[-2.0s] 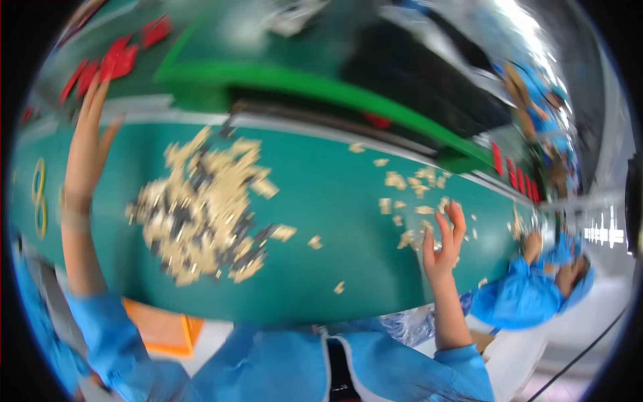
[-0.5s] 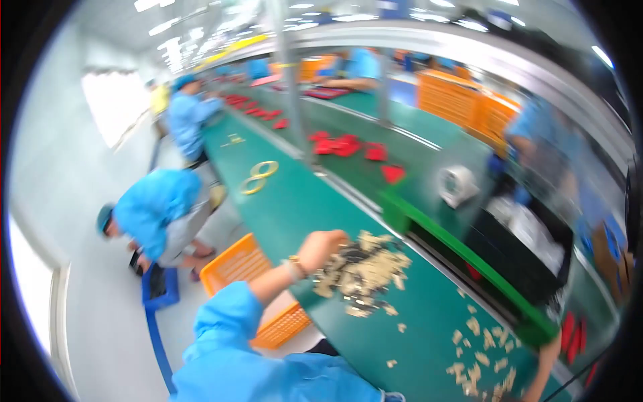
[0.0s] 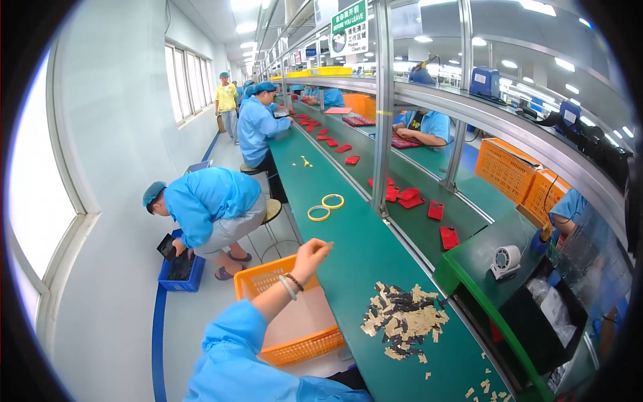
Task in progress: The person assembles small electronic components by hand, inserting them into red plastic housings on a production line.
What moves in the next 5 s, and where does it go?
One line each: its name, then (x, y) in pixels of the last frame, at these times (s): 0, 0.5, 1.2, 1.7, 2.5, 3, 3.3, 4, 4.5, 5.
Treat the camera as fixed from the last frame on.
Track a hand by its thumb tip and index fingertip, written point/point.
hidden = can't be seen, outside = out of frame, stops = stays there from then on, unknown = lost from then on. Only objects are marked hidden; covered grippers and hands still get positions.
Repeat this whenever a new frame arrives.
red plastic phone housing: hidden hidden outside outside outside outside outside outside (436, 392) (246, 214)
small black adhesive component: (330, 245) (347, 259) (473, 382) (470, 388) (458, 392) (449, 394) (443, 396) (465, 390) (478, 386) (470, 387)
left hand: (328, 246)/(329, 246) (345, 259)/(344, 260) (468, 383)/(468, 381) (464, 390)/(462, 391) (440, 384)/(444, 381) (440, 393)/(451, 390) (437, 394)/(448, 391) (452, 379)/(468, 367) outside (245, 233)/(251, 221)

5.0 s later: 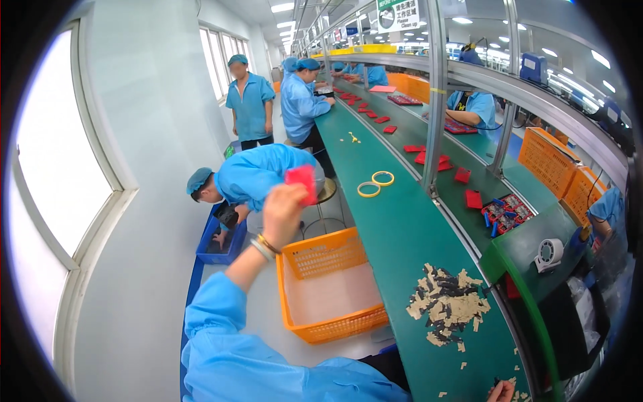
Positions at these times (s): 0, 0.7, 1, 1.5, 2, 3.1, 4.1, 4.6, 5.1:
red plastic phone housing: (300, 185) (198, 180) (166, 201) (162, 203) (417, 322) (452, 396) (451, 397) (446, 392) outside
small black adhesive component: (497, 382) hidden hidden hidden hidden (464, 386) (465, 384) hidden hidden
left hand: (299, 204)/(306, 191) (195, 186)/(194, 186) (160, 205)/(160, 204) (160, 207)/(157, 205) (386, 341)/(395, 334) outside/(456, 389) (439, 401)/(458, 388) (448, 386)/(467, 376) (450, 376)/(481, 357)
right hand: (499, 382)/(500, 381) (491, 376)/(490, 375) (492, 368)/(497, 364) (492, 366)/(496, 362) (495, 372)/(495, 371) (468, 387)/(467, 389) (457, 395)/(466, 390) (422, 401)/(437, 399) outside

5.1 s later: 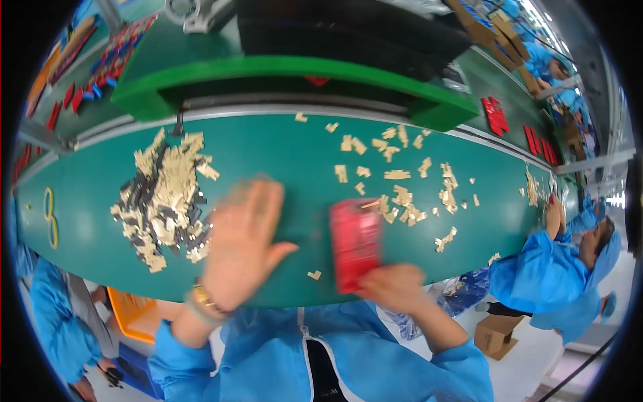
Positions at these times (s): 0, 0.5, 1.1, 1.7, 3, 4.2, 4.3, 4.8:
red plastic phone housing: hidden (424, 83) (404, 76) (285, 219) (248, 225) stops
small black adhesive component: hidden (164, 184) (168, 177) (225, 211) (288, 208) (309, 233) stops
left hand: (277, 243)/(270, 192) (163, 209)/(160, 198) (155, 191)/(162, 186) (210, 212)/(208, 205) (287, 222)/(278, 218) (297, 236)/(299, 226) stops
right hand: (369, 282)/(372, 276) (496, 124)/(503, 116) (364, 99)/(364, 83) (317, 247)/(304, 234) (308, 208)/(298, 197) (315, 230)/(321, 215) (312, 238)/(319, 222) (306, 235)/(316, 221)

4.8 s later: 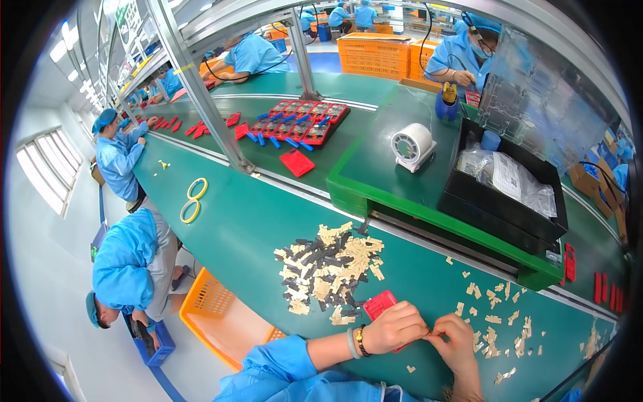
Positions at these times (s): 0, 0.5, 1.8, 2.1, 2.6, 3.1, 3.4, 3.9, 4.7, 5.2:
red plastic phone housing: (385, 316) (385, 316) (410, 342) (410, 342) (410, 342) (409, 341) (409, 341) (410, 346) (414, 349) (413, 343)
small black adhesive component: (427, 335) hidden (408, 317) (408, 316) (408, 316) (409, 316) (414, 315) hidden hidden (418, 329)
left hand: (421, 336)/(425, 330) (422, 336)/(438, 323) (402, 350)/(405, 329) (400, 351)/(407, 327) (401, 351)/(406, 329) (398, 351)/(405, 329) (400, 347)/(407, 326) (411, 340)/(413, 324) (412, 349)/(415, 329) (393, 362)/(401, 349)
right hand: (422, 338)/(434, 331) (433, 338)/(441, 327) (414, 317)/(419, 315) (413, 316)/(418, 316) (414, 318)/(418, 318) (416, 332)/(416, 318) (420, 330)/(426, 318) (420, 327)/(421, 311) (440, 323)/(440, 305) (430, 393)/(430, 384)

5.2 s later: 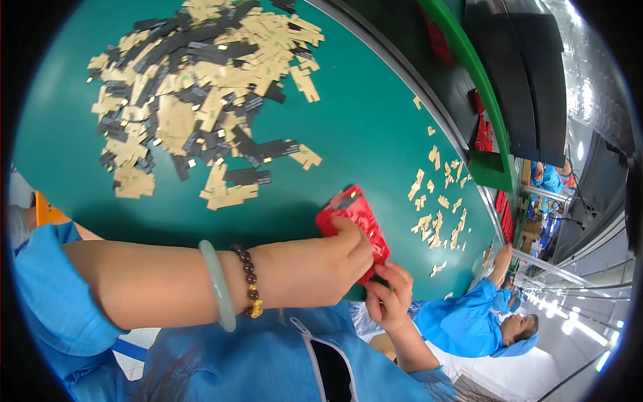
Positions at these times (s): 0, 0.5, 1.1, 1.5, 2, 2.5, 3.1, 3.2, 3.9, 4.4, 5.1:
red plastic phone housing: (357, 229) (335, 198) hidden hidden hidden hidden hidden hidden hidden hidden hidden
red plastic phone housing: hidden hidden hidden hidden (375, 169) (359, 215) (367, 226) (369, 228) (396, 243) stops
small black adhesive component: hidden hidden hidden hidden hidden hidden (252, 16) (269, 17) (372, 156) (385, 170) (410, 253)
beige backing paper scraps: (440, 203) (440, 203) (440, 203) (440, 203) (440, 203) (459, 234) (459, 250) stops
left hand: (325, 261)/(335, 237) (321, 224)/(355, 194) (368, 34)/(360, 33) (409, 177)/(423, 131) (340, 185)/(379, 159) (215, 159)/(220, 87) (275, 17)/(266, 14) (287, 15)/(282, 11) (366, 175)/(348, 176) (369, 183)/(366, 175) (404, 262)/(411, 253)
right hand: (364, 291)/(368, 283) (326, 309)/(313, 280) (453, 160)/(462, 142) (441, 125)/(442, 114) (368, 218)/(395, 185) (438, 220)/(459, 204) (340, 277)/(346, 240) (342, 274)/(350, 238) (387, 153)/(398, 142) (400, 172)/(413, 170) (428, 217)/(434, 217)

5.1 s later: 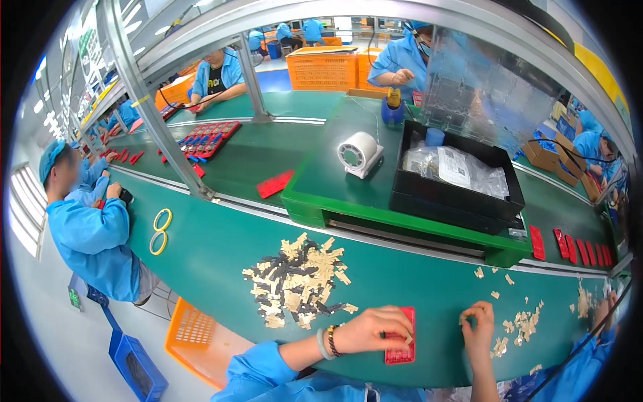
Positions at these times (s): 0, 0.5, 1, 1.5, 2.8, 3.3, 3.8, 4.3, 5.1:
red plastic phone housing: (400, 335) (400, 335) (400, 335) (398, 331) (400, 349) (400, 349) (401, 349) (400, 349) (419, 330)
small black adhesive component: (407, 339) (403, 324) (460, 324) (429, 316) (400, 325) (401, 325) (402, 326) (406, 325) hidden
left hand: (404, 344)/(407, 338) (393, 331)/(402, 320) (390, 316)/(401, 297) (394, 353)/(404, 327) (394, 358)/(395, 336) (392, 357)/(397, 338) (396, 357)/(400, 339) (401, 350)/(403, 335) (379, 333)/(375, 304)
right hand: (463, 317)/(465, 315) (400, 332)/(409, 324) (454, 329)/(459, 322) (427, 320)/(430, 315) (404, 322)/(406, 326) (405, 324)/(407, 327) (411, 335)/(410, 326) (413, 337)/(411, 326) (420, 360)/(421, 352)

